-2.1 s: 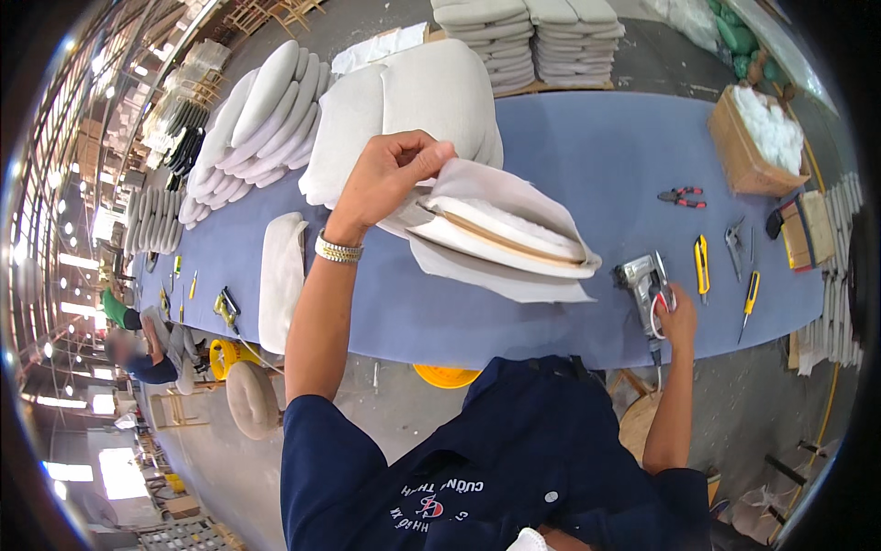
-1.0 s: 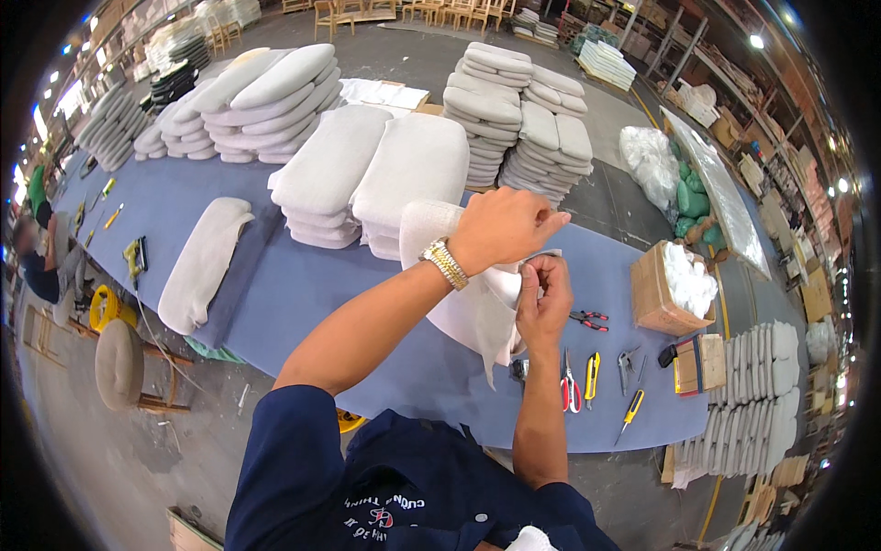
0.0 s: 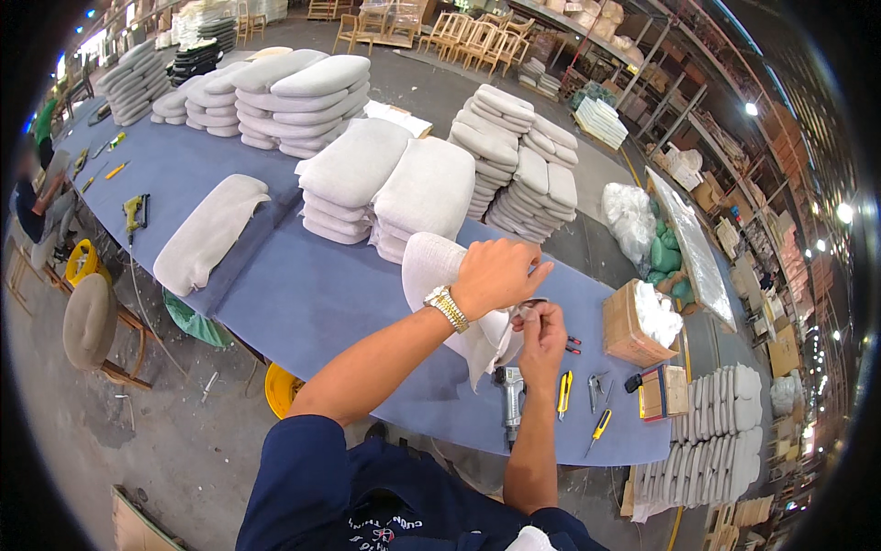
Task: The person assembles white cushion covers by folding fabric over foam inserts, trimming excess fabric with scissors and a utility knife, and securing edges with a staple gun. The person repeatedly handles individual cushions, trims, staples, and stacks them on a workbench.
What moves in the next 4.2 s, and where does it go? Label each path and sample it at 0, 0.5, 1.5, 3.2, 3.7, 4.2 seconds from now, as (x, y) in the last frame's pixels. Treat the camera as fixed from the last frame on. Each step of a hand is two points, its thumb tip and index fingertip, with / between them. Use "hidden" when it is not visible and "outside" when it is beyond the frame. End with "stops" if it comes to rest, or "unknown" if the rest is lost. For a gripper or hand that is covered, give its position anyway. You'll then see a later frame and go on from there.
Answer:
cushion with loose light grey fabric cover: (465, 306) (463, 337) (435, 340) (475, 273) (450, 324) (369, 395)
left hand: (546, 267)/(523, 270) (519, 281)/(497, 282) (491, 300)/(482, 293) (496, 182)/(473, 190) (408, 217)/(397, 220) (261, 385)/(260, 377)
right hand: (528, 309)/(528, 312) (493, 453)/(491, 453) (352, 454)/(357, 448) unknown

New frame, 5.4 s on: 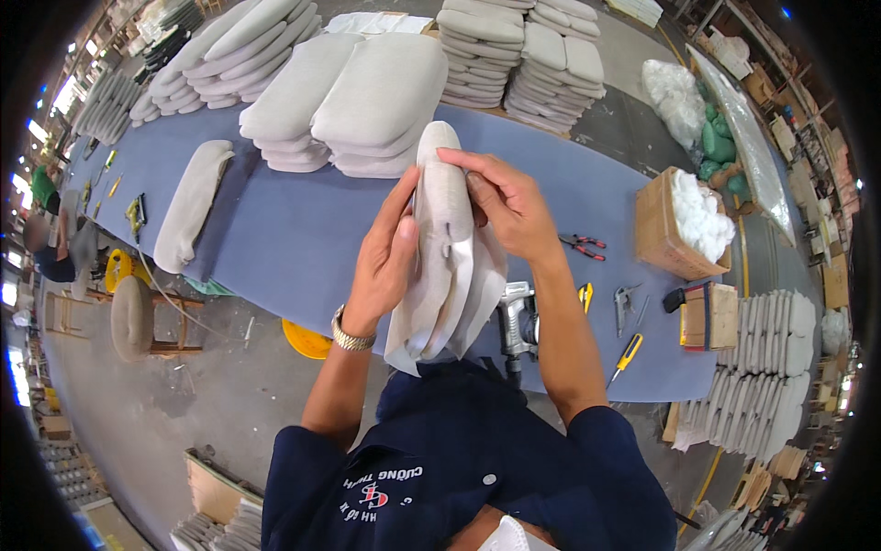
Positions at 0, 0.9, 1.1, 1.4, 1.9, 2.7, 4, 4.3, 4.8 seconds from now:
cushion with loose light grey fabric cover: (445, 248) (431, 243) (429, 250) (429, 273) (470, 238) (457, 315) (463, 331) (462, 325) (455, 327)
red and white handled scissors: (554, 313) (554, 313) (554, 313) (554, 313) (554, 313) (554, 313) (549, 314) (556, 315) (524, 325)
left hand: (409, 221)/(410, 177) (434, 249)/(391, 186) (418, 221)/(400, 150) (455, 207)/(469, 167) (460, 251)/(442, 229) (469, 321)/(468, 271) (486, 275)/(489, 266) (481, 263)/(480, 261) (483, 272)/(487, 261)
right hand: (473, 176)/(445, 159) (442, 164)/(414, 142) (439, 176)/(413, 152) (455, 233)/(449, 207) (440, 318)/(433, 304) (504, 299)/(507, 285) (541, 332)/(558, 316) (548, 330)/(568, 314) (505, 331)/(499, 319)

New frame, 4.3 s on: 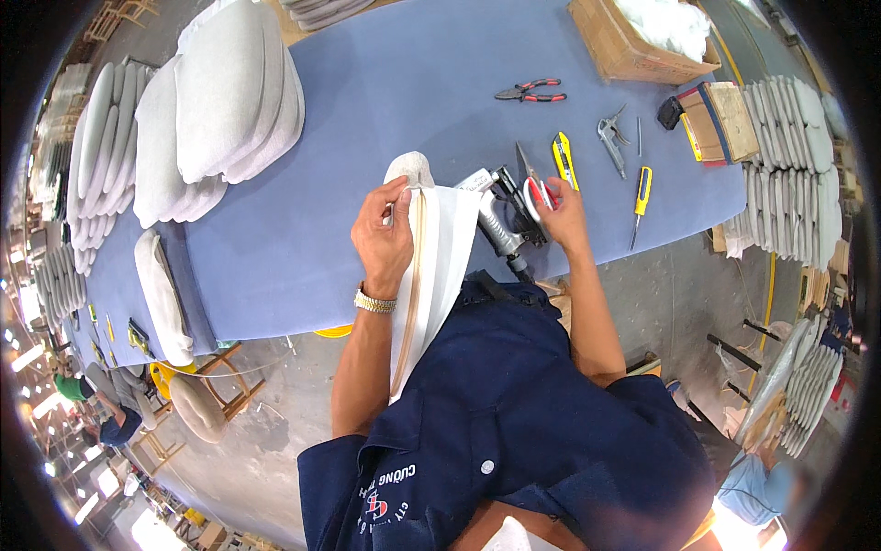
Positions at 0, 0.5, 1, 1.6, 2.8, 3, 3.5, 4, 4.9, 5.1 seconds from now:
cushion with loose light grey fabric cover: (424, 269) (416, 275) (406, 281) (407, 281) (404, 275) (397, 276) stops
red and white handled scissors: (535, 185) (482, 250) (457, 266) (454, 261) (445, 266) (442, 264) stops
left hand: (406, 191)/(405, 188) (414, 199)/(412, 185) (399, 191)/(398, 185) (412, 208)/(414, 196) (399, 190)/(398, 187) (392, 187)/(390, 186) (392, 189)/(390, 187) (384, 195)/(387, 188) stops
right hand: (536, 203)/(551, 175) (466, 263)/(457, 244) (444, 252)/(433, 269) (434, 248)/(430, 267) (433, 241)/(422, 269) (433, 238)/(416, 268) (435, 236)/(421, 266) (429, 232)/(411, 263) (423, 236)/(410, 264) (431, 237)/(412, 268)

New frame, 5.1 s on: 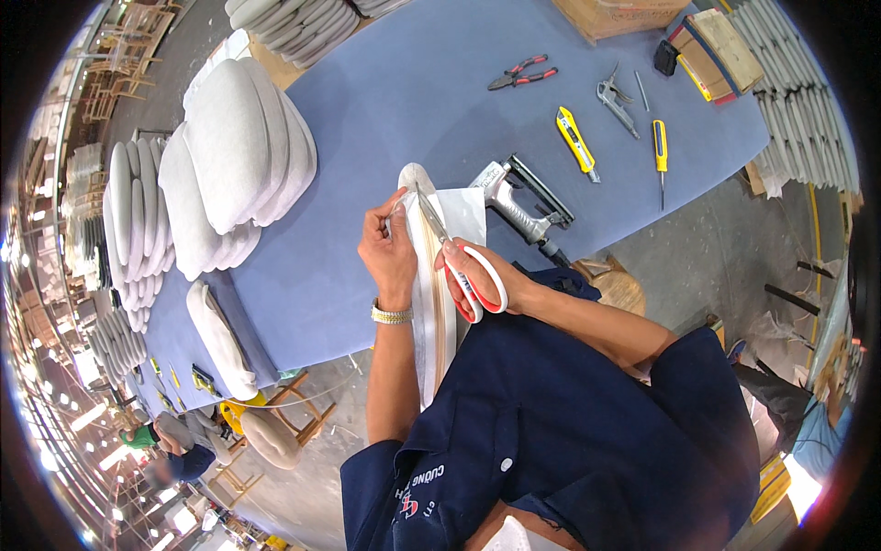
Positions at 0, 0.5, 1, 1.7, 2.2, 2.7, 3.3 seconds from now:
cushion with loose light grey fabric cover: (432, 285) (433, 285) (433, 285) (431, 285) (460, 270) (460, 285) (454, 278)
red and white handled scissors: (458, 260) (459, 256) (459, 257) (461, 255) (495, 245) (557, 205) (596, 163)
left hand: (398, 208)/(400, 206) (403, 211)/(404, 208) (403, 201)/(400, 198) (396, 199)/(392, 193) (406, 243)/(401, 236) (398, 365)/(398, 365) (420, 313)/(433, 319)
right hand: (449, 239)/(439, 271) (447, 236)/(442, 267) (446, 238)/(442, 268) (453, 232)/(445, 265) (487, 223)/(476, 245) (551, 201)/(552, 204) (570, 146)/(571, 127)

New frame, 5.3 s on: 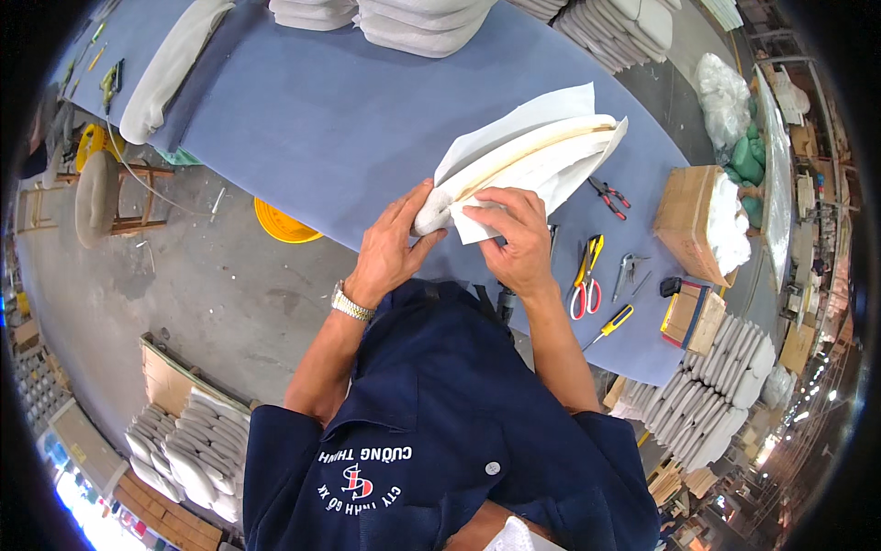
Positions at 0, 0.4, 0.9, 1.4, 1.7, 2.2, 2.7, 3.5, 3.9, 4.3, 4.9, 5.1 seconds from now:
cushion with loose light grey fabric cover: (523, 163) (517, 180) (521, 173) (517, 175) (524, 172) (517, 173) (514, 173) (517, 188) (508, 188) (514, 184) (511, 175) (512, 174)
silver pneumatic staple gun: (551, 245) (551, 245) (551, 245) (551, 245) (551, 245) (551, 245) (551, 245) (529, 253) (543, 310) (464, 274) (449, 262) (446, 261)
left hand: (441, 235)/(428, 183) (417, 250)/(404, 213) (411, 241)/(415, 202) (419, 242)/(419, 205) (423, 235)/(427, 201) (432, 233)/(423, 197) (423, 234)/(426, 199) (408, 240)/(415, 208) (412, 238)/(418, 206) (412, 236)/(421, 204) (405, 233)/(418, 199) (403, 234)/(417, 199)
right hand: (481, 232)/(467, 212) (446, 250)/(439, 237) (432, 236)/(436, 220) (426, 217)/(443, 217) (425, 206)/(444, 211) (440, 199)/(455, 203) (434, 207)/(449, 213) (505, 247)/(538, 232) (531, 300)/(546, 284) (444, 282)/(456, 264) (436, 270)/(446, 245) (433, 270)/(441, 249)

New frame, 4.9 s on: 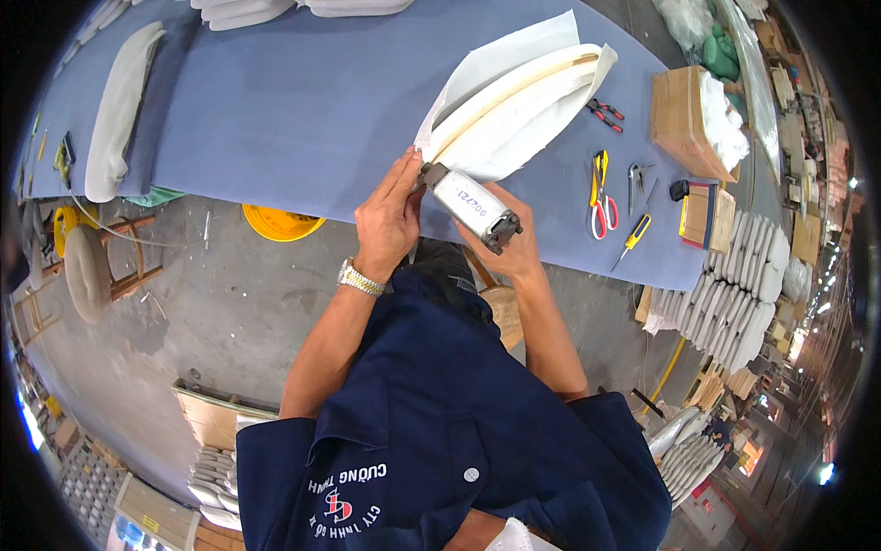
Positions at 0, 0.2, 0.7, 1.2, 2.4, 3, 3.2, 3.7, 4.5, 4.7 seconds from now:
cushion with loose light grey fabric cover: (512, 103) (513, 102) (514, 102) (507, 110) (509, 127) (505, 128) (522, 120) (512, 163) (453, 101) (468, 110)
silver pneumatic staple gun: (471, 207) (467, 206) (471, 208) (471, 213) (475, 226) (529, 254) (551, 225) (565, 187) stops
left hand: (414, 190)/(420, 151) (412, 192)/(419, 151) (413, 193)/(420, 153) (423, 200)/(422, 163) (423, 210)/(420, 170) (439, 198)/(413, 161) (433, 198)/(412, 164) (424, 226)/(413, 198) (396, 209)/(368, 168) (415, 218)/(389, 174)
right hand: (458, 218)/(461, 190) (455, 220)/(458, 196) (459, 225)/(463, 200) (456, 233)/(459, 202) (461, 244)/(461, 208) (516, 272)/(530, 248) (542, 235)/(560, 216) (580, 143)/(574, 136) (520, 97)/(493, 100) (498, 105)/(490, 105)

